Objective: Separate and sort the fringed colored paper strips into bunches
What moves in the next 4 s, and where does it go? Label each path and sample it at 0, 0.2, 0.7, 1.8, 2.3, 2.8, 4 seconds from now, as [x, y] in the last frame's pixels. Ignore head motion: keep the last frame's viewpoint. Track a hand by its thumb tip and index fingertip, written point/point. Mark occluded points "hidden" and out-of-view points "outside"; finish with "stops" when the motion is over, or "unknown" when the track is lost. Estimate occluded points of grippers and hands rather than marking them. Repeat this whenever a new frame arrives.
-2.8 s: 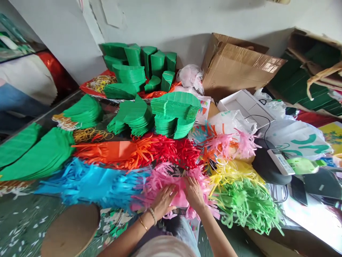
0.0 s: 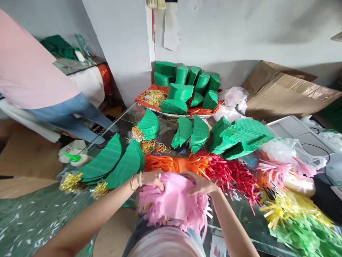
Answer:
pink fringed paper bunch: [174, 200] [176, 190] [174, 178] [172, 173] [176, 171] stops
blue fringed paper bunch: hidden hidden [182, 211] [166, 202] stops
red fringed paper bunch: [232, 176] [232, 176] [232, 176] [232, 176] [226, 168] [229, 168] [231, 168]
left hand: [164, 190]/[164, 190] [163, 176]/[161, 177] [168, 166]/[174, 156] [162, 172]/[169, 169] [229, 180]/[230, 182] [217, 169]/[215, 159] [230, 174]/[229, 170]
right hand: [186, 197]/[185, 187] [190, 183]/[193, 182] [181, 163]/[182, 160] [183, 202]/[182, 194] [242, 182]/[238, 181] [247, 173]/[249, 167] [245, 170]/[240, 165]

